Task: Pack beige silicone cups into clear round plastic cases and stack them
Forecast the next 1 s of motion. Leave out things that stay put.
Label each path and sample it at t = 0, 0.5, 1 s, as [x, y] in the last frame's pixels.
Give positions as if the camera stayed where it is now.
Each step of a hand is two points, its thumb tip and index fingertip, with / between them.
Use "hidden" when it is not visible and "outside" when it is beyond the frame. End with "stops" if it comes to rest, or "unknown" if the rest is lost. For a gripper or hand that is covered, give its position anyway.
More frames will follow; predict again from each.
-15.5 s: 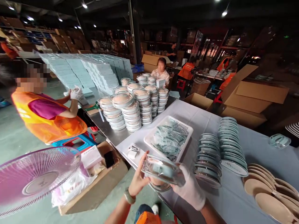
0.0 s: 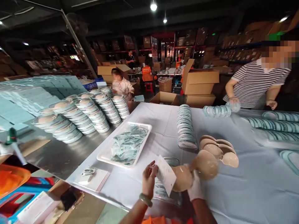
pair of beige silicone cups: hidden [168, 181] [169, 192]
left hand: [154, 163]/[153, 171] [170, 178]/[158, 162] [166, 200]/[159, 181]

